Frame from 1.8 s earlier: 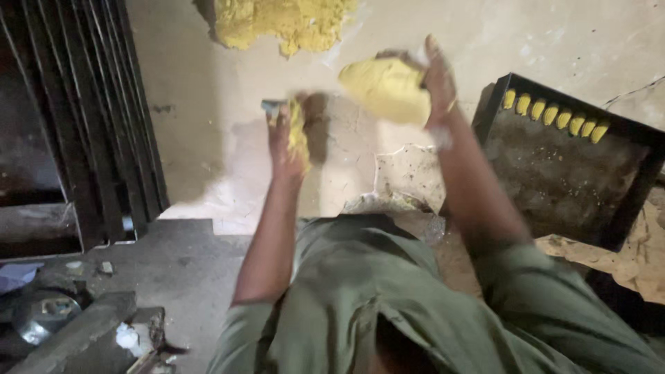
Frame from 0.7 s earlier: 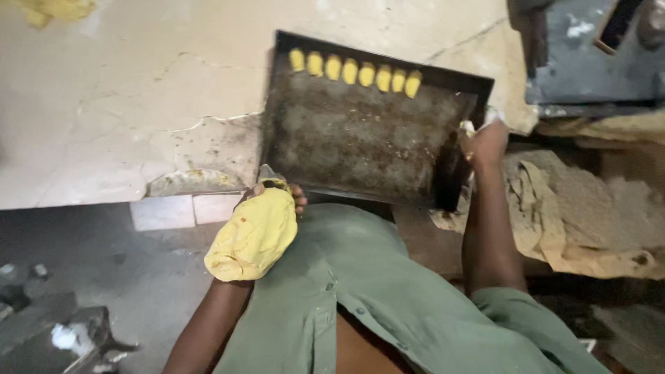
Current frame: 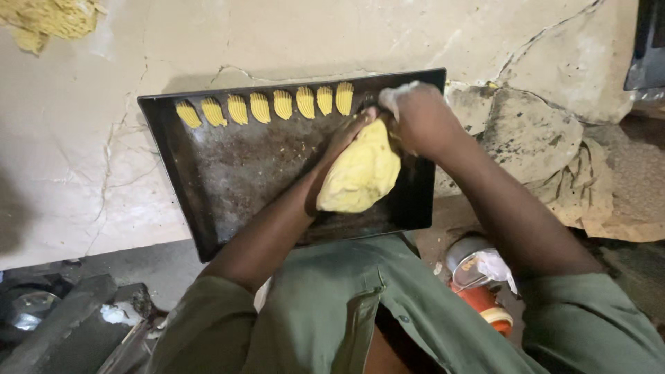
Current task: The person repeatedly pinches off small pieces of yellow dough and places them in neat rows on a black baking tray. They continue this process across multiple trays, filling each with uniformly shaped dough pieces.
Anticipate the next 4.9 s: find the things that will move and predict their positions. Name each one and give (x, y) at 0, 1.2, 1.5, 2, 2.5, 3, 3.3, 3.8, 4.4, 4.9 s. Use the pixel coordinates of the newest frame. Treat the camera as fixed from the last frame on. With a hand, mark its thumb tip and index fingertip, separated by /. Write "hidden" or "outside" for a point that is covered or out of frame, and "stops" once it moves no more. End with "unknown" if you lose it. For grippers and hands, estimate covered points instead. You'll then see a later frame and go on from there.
large lump of yellow dough: (361, 171) (383, 170) (389, 178) hidden hidden hidden hidden hidden hidden hidden
left hand: (353, 111)/(388, 122) (395, 101)/(430, 110) (387, 114)/(422, 117) unknown
right hand: (393, 126)/(389, 118) (419, 128)/(429, 135) (429, 119)/(429, 116) (308, 180)/(288, 149) (246, 138)/(241, 133) (289, 152)/(280, 131) (300, 153)/(294, 139) (336, 160)/(327, 141) (352, 136)/(351, 133) (378, 150)/(375, 144)

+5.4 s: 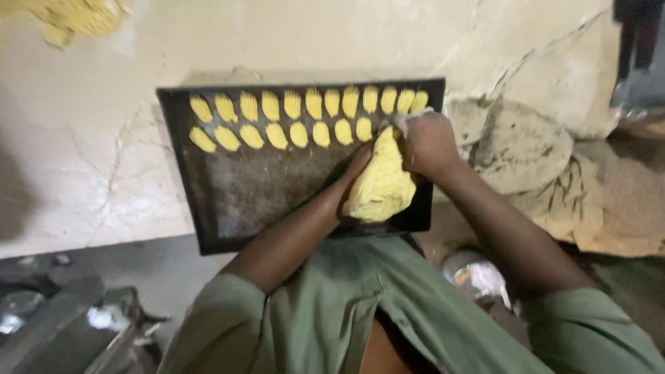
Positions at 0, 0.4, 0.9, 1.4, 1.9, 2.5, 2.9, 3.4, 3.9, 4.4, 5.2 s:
large lump of yellow dough: hidden hidden hidden hidden (259, 217) (284, 223) (314, 216) (343, 204) (364, 212) (373, 220) (392, 225)
right hand: (400, 137)/(402, 137) (415, 151)/(418, 142) (429, 152)/(429, 148) (333, 199)/(313, 181) (245, 151)/(232, 143) (283, 174)/(286, 167) (313, 170)/(303, 157) (331, 164)/(326, 152) (353, 160)/(349, 150) (377, 173)/(379, 166) (403, 177)/(409, 173)

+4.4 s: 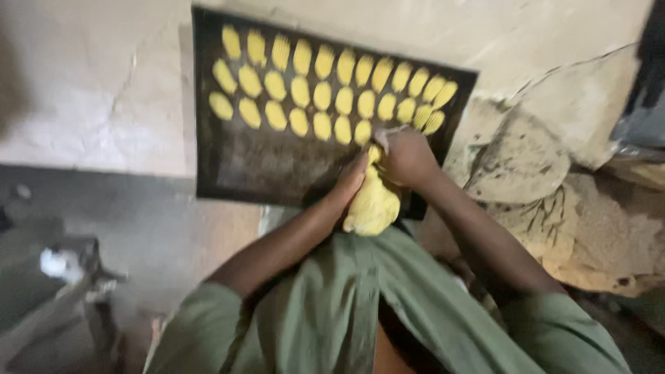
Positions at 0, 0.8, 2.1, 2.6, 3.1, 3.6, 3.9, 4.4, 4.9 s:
large lump of yellow dough: (372, 203) (389, 211) (425, 175) (311, 178) (339, 193) (327, 222) (268, 206) (229, 172) (256, 184)
small metal shaping nozzle: hidden hidden (418, 95) (374, 134) (348, 157) (330, 173) (252, 145) hidden hidden
left hand: (370, 140)/(385, 143) (398, 153)/(414, 159) (396, 91)/(476, 122) (313, 139)/(349, 114) (373, 151)/(385, 143) (346, 186)/(348, 171) (253, 157)/(282, 150) (196, 121)/(221, 112) (232, 134)/(260, 128)
right hand: (388, 155)/(391, 149) (412, 165)/(418, 162) (482, 138)/(479, 74) (362, 165)/(359, 118) (384, 139)/(388, 104) (398, 129)/(414, 98) (302, 165)/(278, 135) (234, 107)/(224, 98) (274, 125)/(265, 117)

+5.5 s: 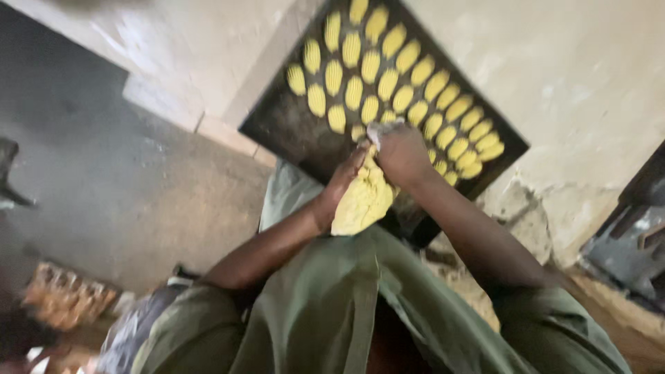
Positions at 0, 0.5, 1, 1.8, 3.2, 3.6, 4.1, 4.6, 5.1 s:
large lump of yellow dough: (363, 197) (377, 217) (393, 224) (401, 244) (318, 167) (332, 184) (358, 200) (379, 206) (401, 223)
left hand: (360, 153)/(384, 146) (384, 170)/(404, 177) (403, 194)/(418, 194) (419, 214)/(432, 220) (297, 109)/(325, 109) (320, 127)/(347, 126) (343, 160)/(362, 154) (367, 165)/(387, 163) (384, 179)/(403, 181)
right hand: (383, 147)/(381, 139) (395, 167)/(394, 157) (413, 198)/(411, 186) (427, 222)/(429, 215) (313, 107)/(312, 94) (340, 125)/(331, 114) (368, 156)/(359, 146) (380, 169)/(378, 159) (395, 179)/(393, 171)

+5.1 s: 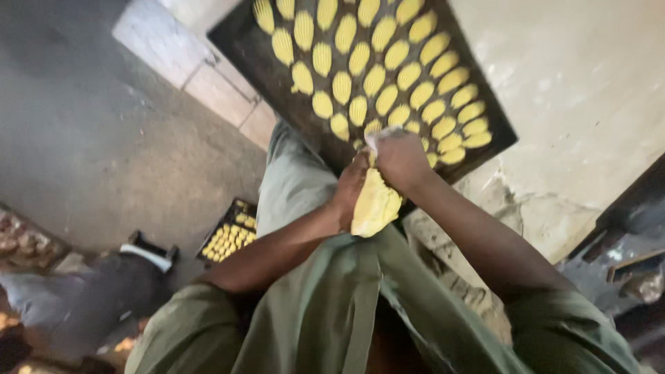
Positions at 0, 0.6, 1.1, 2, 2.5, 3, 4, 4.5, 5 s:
large lump of yellow dough: (375, 203) (383, 231) (381, 239) (318, 166) (302, 117) (316, 148) (351, 182) (369, 193) (387, 204)
left hand: (366, 152)/(385, 159) (384, 184)/(405, 189) (382, 191)/(400, 197) (304, 128)/(342, 124) (281, 50)/(304, 58) (296, 85)/(326, 92) (334, 132)/(362, 134) (350, 147)/(370, 150) (365, 161)/(384, 164)
right hand: (377, 153)/(377, 145) (394, 190)/(394, 180) (401, 204)/(401, 191) (350, 181)/(351, 144) (292, 63)/(283, 46) (314, 92)/(305, 76) (354, 137)/(347, 130) (373, 152)/(367, 145) (379, 169)/(376, 161)

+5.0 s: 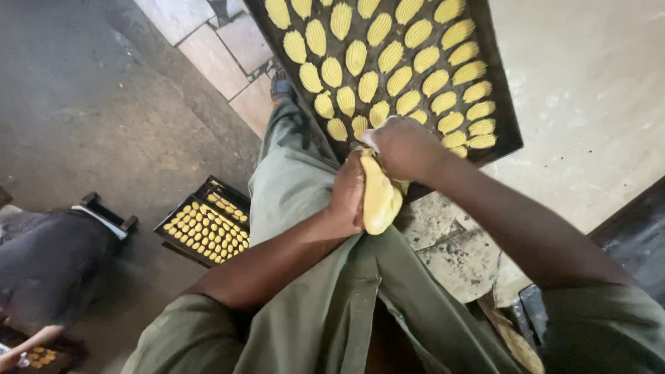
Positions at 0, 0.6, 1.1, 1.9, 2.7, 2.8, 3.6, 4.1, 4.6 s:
large lump of yellow dough: (379, 195) (374, 181) (401, 118) (347, 161) (361, 200) (359, 189) (306, 152) (281, 220) (303, 141)
black baking tray with dough pieces: (387, 62) (387, 62) (387, 62) (387, 62) (387, 62) (387, 62) (365, 93) (268, 224) (182, 262)
small metal shaping nozzle: hidden (375, 119) (463, 24) (408, 128) (410, 190) (406, 178) (363, 177) (321, 249) hidden
left hand: (365, 147)/(383, 152) (370, 125)/(392, 132) (443, 15)/(474, 54) (399, 134)/(404, 166) (417, 178)/(403, 219) (412, 170)/(400, 209) (370, 158)/(347, 198) (305, 242)/(285, 241) (323, 164)/(325, 159)
right hand: (377, 158)/(375, 149) (400, 188)/(406, 134) (501, 139)/(520, 67) (423, 179)/(468, 158) (408, 218)/(472, 174) (402, 202)/(455, 173) (326, 211)/(337, 216) (187, 251)/(192, 245) (166, 285)/(178, 275)

